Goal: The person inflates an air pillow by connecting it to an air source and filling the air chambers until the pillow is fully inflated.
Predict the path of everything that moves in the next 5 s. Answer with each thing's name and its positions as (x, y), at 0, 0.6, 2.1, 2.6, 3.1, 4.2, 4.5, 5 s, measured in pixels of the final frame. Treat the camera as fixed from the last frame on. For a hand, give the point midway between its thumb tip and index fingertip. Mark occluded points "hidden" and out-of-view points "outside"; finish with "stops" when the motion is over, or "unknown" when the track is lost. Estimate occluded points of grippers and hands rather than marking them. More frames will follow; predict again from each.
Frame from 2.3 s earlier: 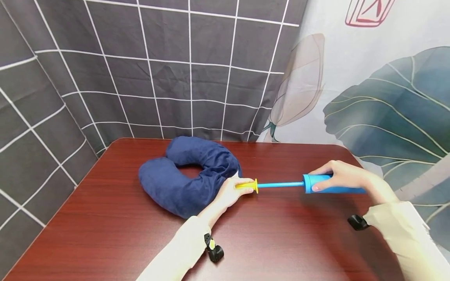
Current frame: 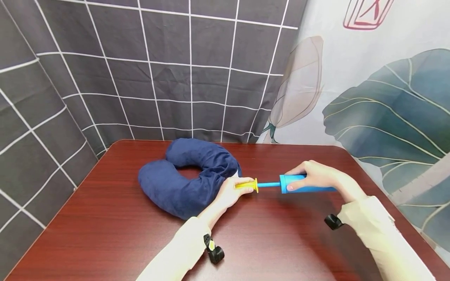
blue hand air pump with yellow nozzle: (291, 183) (316, 184) (270, 179) (277, 178) (295, 177) (303, 178) (291, 178) (271, 179)
right hand: (289, 184) (319, 183) (263, 181) (273, 180) (295, 179) (304, 179) (290, 179) (265, 181)

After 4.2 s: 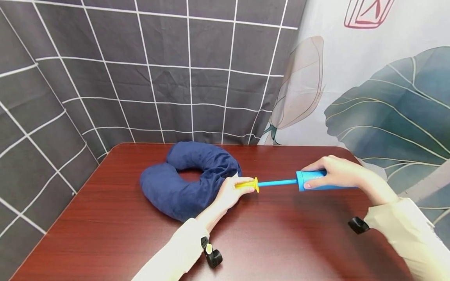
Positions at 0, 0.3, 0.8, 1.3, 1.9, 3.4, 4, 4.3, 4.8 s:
blue hand air pump with yellow nozzle: (305, 180) (292, 180) (272, 181) (269, 184) (290, 183) (290, 182) (271, 181) (272, 182) (282, 181)
right hand: (306, 181) (291, 182) (266, 183) (268, 188) (291, 187) (289, 185) (266, 184) (267, 184) (280, 184)

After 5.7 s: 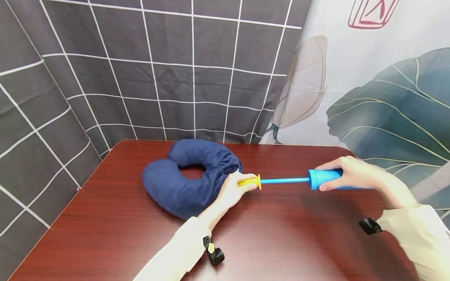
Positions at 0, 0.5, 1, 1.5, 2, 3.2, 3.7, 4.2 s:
blue hand air pump with yellow nozzle: (316, 180) (312, 180) (291, 178) (274, 176) (277, 175) (319, 174) (315, 174) (292, 173)
right hand: (321, 181) (314, 182) (288, 181) (269, 179) (274, 178) (324, 175) (318, 176) (290, 175)

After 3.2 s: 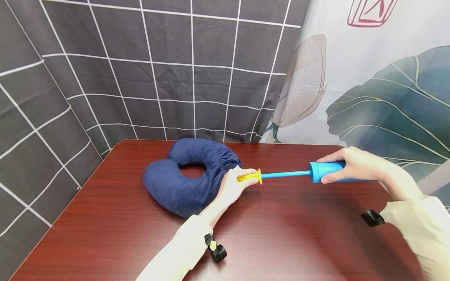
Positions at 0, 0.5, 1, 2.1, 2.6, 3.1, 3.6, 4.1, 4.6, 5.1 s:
blue hand air pump with yellow nozzle: (318, 173) (315, 173) (292, 172) (277, 171) (292, 172) (310, 172) (322, 172) (309, 172) (289, 170) (276, 170)
right hand: (324, 174) (318, 174) (290, 174) (273, 173) (291, 174) (314, 174) (330, 173) (311, 173) (285, 172) (271, 172)

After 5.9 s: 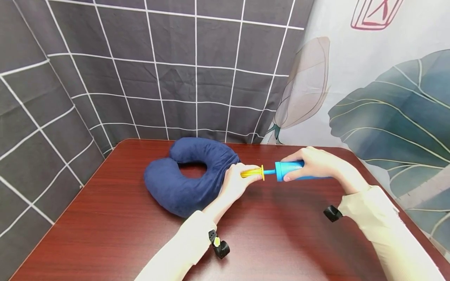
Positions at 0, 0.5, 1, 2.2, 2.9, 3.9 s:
blue hand air pump with yellow nozzle: (289, 170) (305, 171) (321, 171) (285, 170) (277, 171) (307, 172)
right hand: (287, 172) (307, 172) (326, 172) (281, 172) (272, 174) (309, 173)

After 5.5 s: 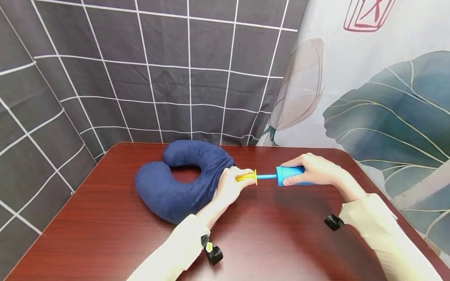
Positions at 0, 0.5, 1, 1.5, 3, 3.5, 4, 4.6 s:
blue hand air pump with yellow nozzle: (288, 176) (272, 176) (276, 176) (292, 176) (306, 176) (285, 173) (273, 174) (277, 176)
right hand: (286, 177) (265, 178) (272, 178) (291, 177) (308, 177) (282, 176) (267, 175) (272, 180)

